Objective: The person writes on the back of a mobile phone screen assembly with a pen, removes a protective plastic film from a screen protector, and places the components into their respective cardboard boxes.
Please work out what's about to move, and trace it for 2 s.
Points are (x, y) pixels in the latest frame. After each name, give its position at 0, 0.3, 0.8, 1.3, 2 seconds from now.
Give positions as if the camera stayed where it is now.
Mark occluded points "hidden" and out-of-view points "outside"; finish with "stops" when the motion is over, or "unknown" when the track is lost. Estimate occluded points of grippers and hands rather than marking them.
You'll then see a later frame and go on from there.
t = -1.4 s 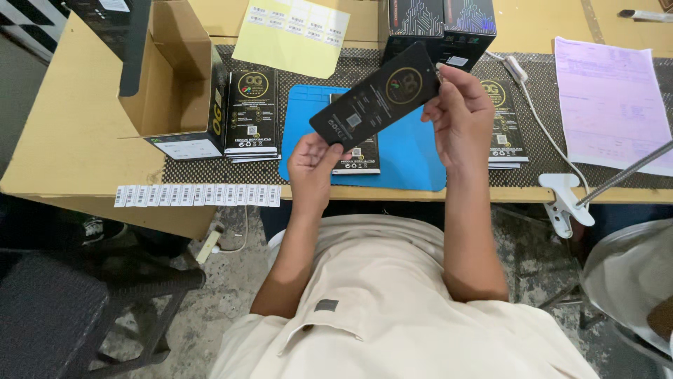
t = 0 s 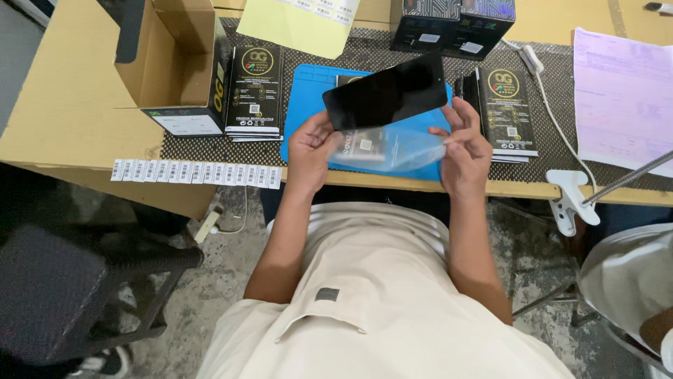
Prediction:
black phone screen assembly: (385, 93) (388, 100) (384, 106) stops
clear protective plastic film: (387, 148) (387, 150) (383, 151) (380, 150) (386, 128)

